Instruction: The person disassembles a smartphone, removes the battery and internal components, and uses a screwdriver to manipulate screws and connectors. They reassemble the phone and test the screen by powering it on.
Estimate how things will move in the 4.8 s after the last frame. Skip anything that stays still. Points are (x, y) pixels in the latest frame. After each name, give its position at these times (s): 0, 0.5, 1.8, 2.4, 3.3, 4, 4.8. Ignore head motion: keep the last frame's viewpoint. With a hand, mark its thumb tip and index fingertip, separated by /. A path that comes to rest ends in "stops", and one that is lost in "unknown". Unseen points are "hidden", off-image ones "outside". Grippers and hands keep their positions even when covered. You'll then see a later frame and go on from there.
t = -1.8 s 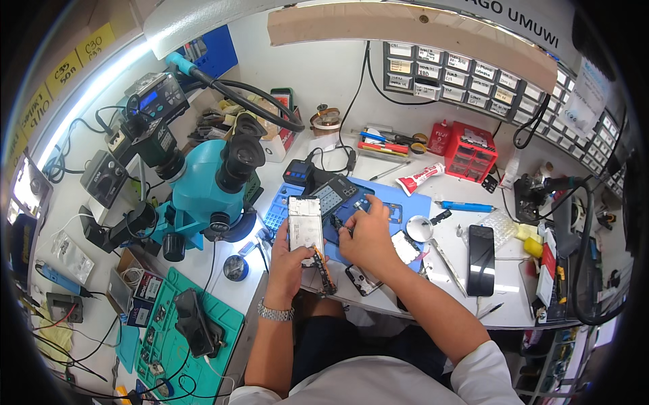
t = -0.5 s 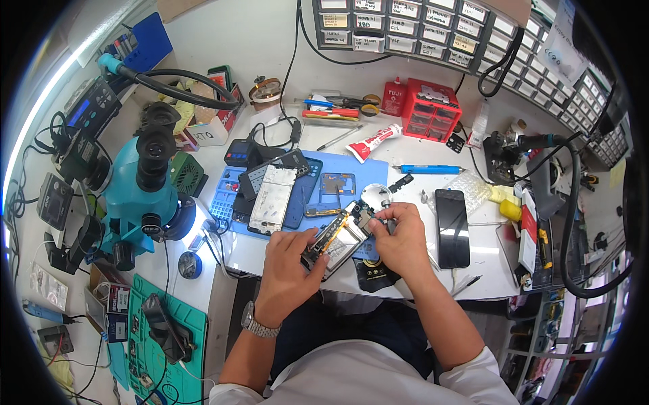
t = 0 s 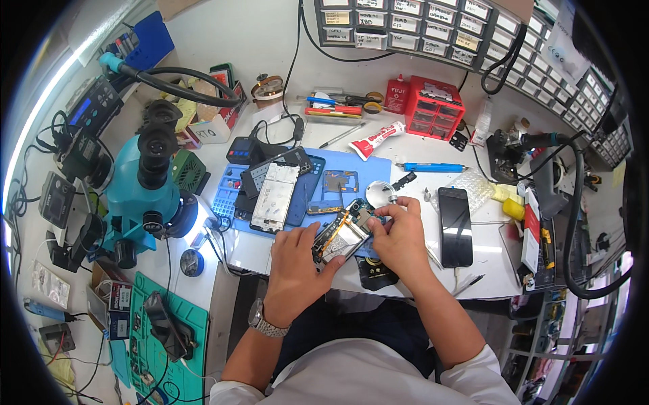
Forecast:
opened smartphone chassis with battery: (343, 234) (342, 230) (334, 263) (315, 249) (302, 242) stops
black and orange flex cable strip: (331, 233) (338, 235) (334, 273) (315, 260) (321, 243) (320, 247) (312, 255)
gray precision screwdriver: (388, 212) (389, 201) (378, 231) (377, 234) (381, 251) stops
left hand: (338, 259)/(316, 226) (340, 260)/(318, 223) (349, 285)/(329, 257) (319, 260)/(307, 242) (331, 288)/(303, 237) (326, 277)/(299, 236) (328, 282)/(303, 237)
right hand: (373, 223)/(378, 217) (367, 225)/(374, 214) (358, 242)/(363, 228) (351, 262)/(351, 242) (353, 279)/(346, 273) (351, 282)/(346, 275) (349, 287)/(343, 280)

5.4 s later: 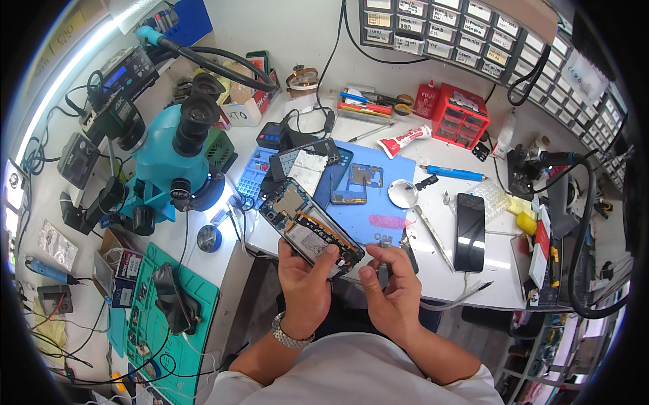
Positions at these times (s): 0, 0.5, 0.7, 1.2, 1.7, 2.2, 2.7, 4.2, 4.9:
opened smartphone chassis with battery: (311, 229) (315, 230) (330, 243) (362, 311) (362, 299) stops
black and orange flex cable strip: (328, 236) (328, 244) (347, 248) (369, 302) (356, 296) (355, 296) (351, 292) stops
gray precision screwdriver: (384, 264) (376, 259) (392, 244) (382, 261) (397, 253) (391, 255) (386, 258) stops
left hand: (332, 248)/(309, 223) (341, 260)/(313, 228) (293, 275)/(310, 234) (364, 295)/(372, 270) (363, 284)/(368, 268) (361, 283)/(366, 267) (368, 291)/(366, 268) (364, 290)/(365, 269) (365, 283)/(366, 273)
right hand: (360, 271)/(369, 251) (358, 263)/(370, 244) (377, 253)/(386, 231) (380, 278)/(374, 264) (383, 270)/(382, 258) (381, 272)/(377, 259) (381, 275)/(370, 267) (375, 280)/(372, 265) (374, 279)/(373, 266)

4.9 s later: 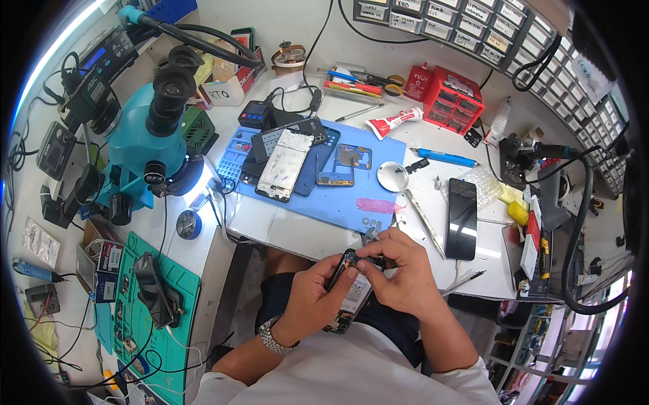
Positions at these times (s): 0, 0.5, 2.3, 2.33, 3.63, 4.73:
opened smartphone chassis with battery: (349, 292) (348, 293) (347, 303) (348, 302) (302, 242) (322, 256)
black and orange flex cable strip: (336, 280) (335, 282) (335, 304) (335, 303) (318, 247) (338, 266)
gray precision screwdriver: (374, 247) (374, 249) (376, 261) (377, 261) (388, 243) (372, 244)
left hand: (353, 271)/(354, 260) (352, 272)/(353, 262) (341, 276)/(350, 271) (342, 276)/(350, 271) (321, 249)/(300, 217) (347, 272)/(323, 224)
right hand: (363, 266)/(362, 253) (367, 267)/(362, 256) (358, 275)/(354, 266) (357, 275)/(354, 267) (369, 245)/(377, 217) (348, 251)/(349, 248)

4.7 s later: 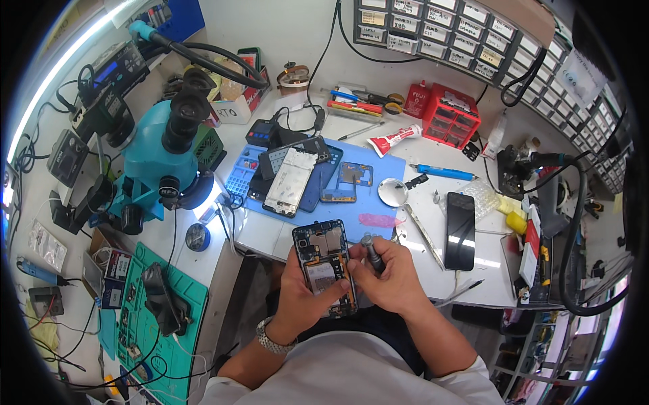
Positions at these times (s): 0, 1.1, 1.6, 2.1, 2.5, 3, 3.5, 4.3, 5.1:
opened smartphone chassis with battery: (326, 268) (321, 267) (320, 268) (321, 268) (316, 264) (301, 253) (294, 249) (322, 263) (337, 270)
black and orange flex cable strip: (341, 277) (335, 277) (336, 278) (336, 278) (332, 274) (318, 259) (311, 253) (340, 269) (352, 280)
gray precision screwdriver: (373, 256) (389, 243) (388, 245) (389, 246) (382, 259) (373, 276) (374, 282) (385, 257) (378, 263)
left hand: (349, 283)/(327, 238) (347, 269)/(329, 242) (345, 273)/(327, 242) (346, 272)/(328, 242) (332, 263)/(317, 239) (315, 246)/(301, 229) (304, 241)/(293, 225) (340, 268)/(323, 239) (355, 284)/(341, 248)
right hand: (350, 263)/(351, 260) (369, 249)/(374, 236) (368, 251)/(372, 238) (367, 253)/(373, 239) (357, 265)/(366, 249) (347, 279)/(358, 266) (347, 283)/(358, 273) (366, 261)/(363, 241) (348, 266)/(351, 254)

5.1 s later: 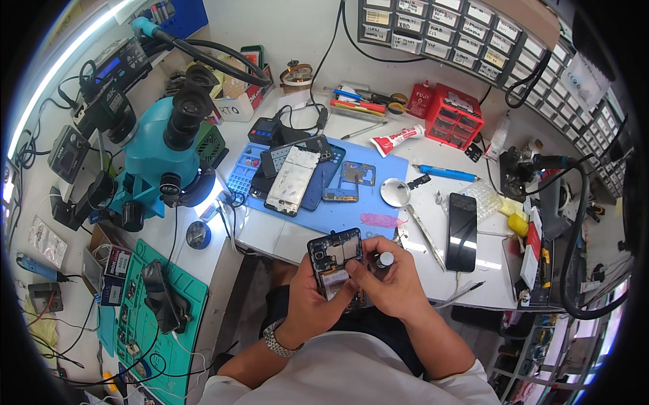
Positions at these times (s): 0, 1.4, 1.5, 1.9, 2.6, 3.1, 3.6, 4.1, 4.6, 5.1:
opened smartphone chassis with battery: (339, 269) (294, 253) (289, 244) (285, 235) (304, 231) (312, 229) (310, 230) (299, 217) stops
black and orange flex cable strip: (354, 279) (311, 256) (305, 246) (301, 231) (319, 226) (327, 226) (327, 228) (315, 215) stops
gray precision screwdriver: (380, 263) (366, 203) (363, 196) (360, 194) (367, 242) (361, 260) (364, 257) (406, 198) (371, 202) (373, 218)
small blue phone speaker cover: (340, 195) (340, 195) (340, 195) (341, 197) (344, 237) (334, 261) (335, 260) (329, 241) stops
left hand: (357, 284)/(343, 247) (303, 258)/(291, 231) (294, 259)/(285, 223) (295, 273)/(277, 220) (309, 274)/(294, 213) (318, 276)/(305, 212) (323, 273)/(304, 212) (328, 249)/(296, 206) (326, 246)/(283, 203) (324, 246)/(289, 201)
right hand: (350, 266)/(353, 254) (359, 211)/(360, 193) (357, 206)/(356, 186) (360, 204)/(355, 188) (376, 247)/(359, 226) (368, 264)/(345, 245) (368, 263)/(354, 242) (384, 203)/(396, 186) (358, 208)/(382, 183) (360, 222)/(388, 197)

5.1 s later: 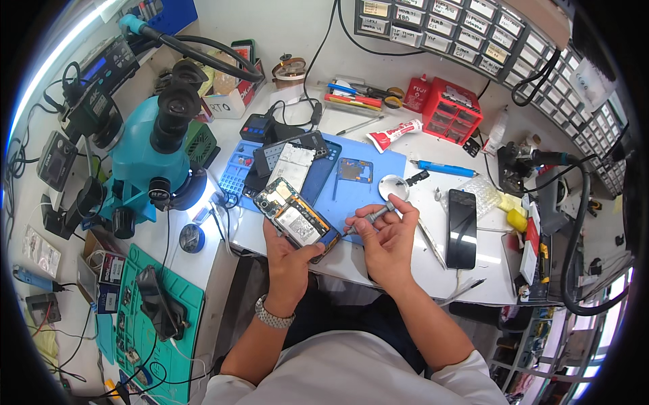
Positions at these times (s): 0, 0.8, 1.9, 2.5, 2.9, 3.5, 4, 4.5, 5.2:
gray precision screwdriver: (371, 217) (366, 222) (361, 242) (360, 240) (359, 239) (355, 246) (355, 245) (370, 192) (371, 202)
right hand: (358, 222)/(387, 195) (353, 229)/(381, 202) (341, 242)/(351, 225) (347, 241)/(352, 228) (351, 237)/(357, 224) (350, 242)/(355, 228) (345, 244)/(360, 222) (351, 204)/(380, 175) (352, 211)/(384, 182)

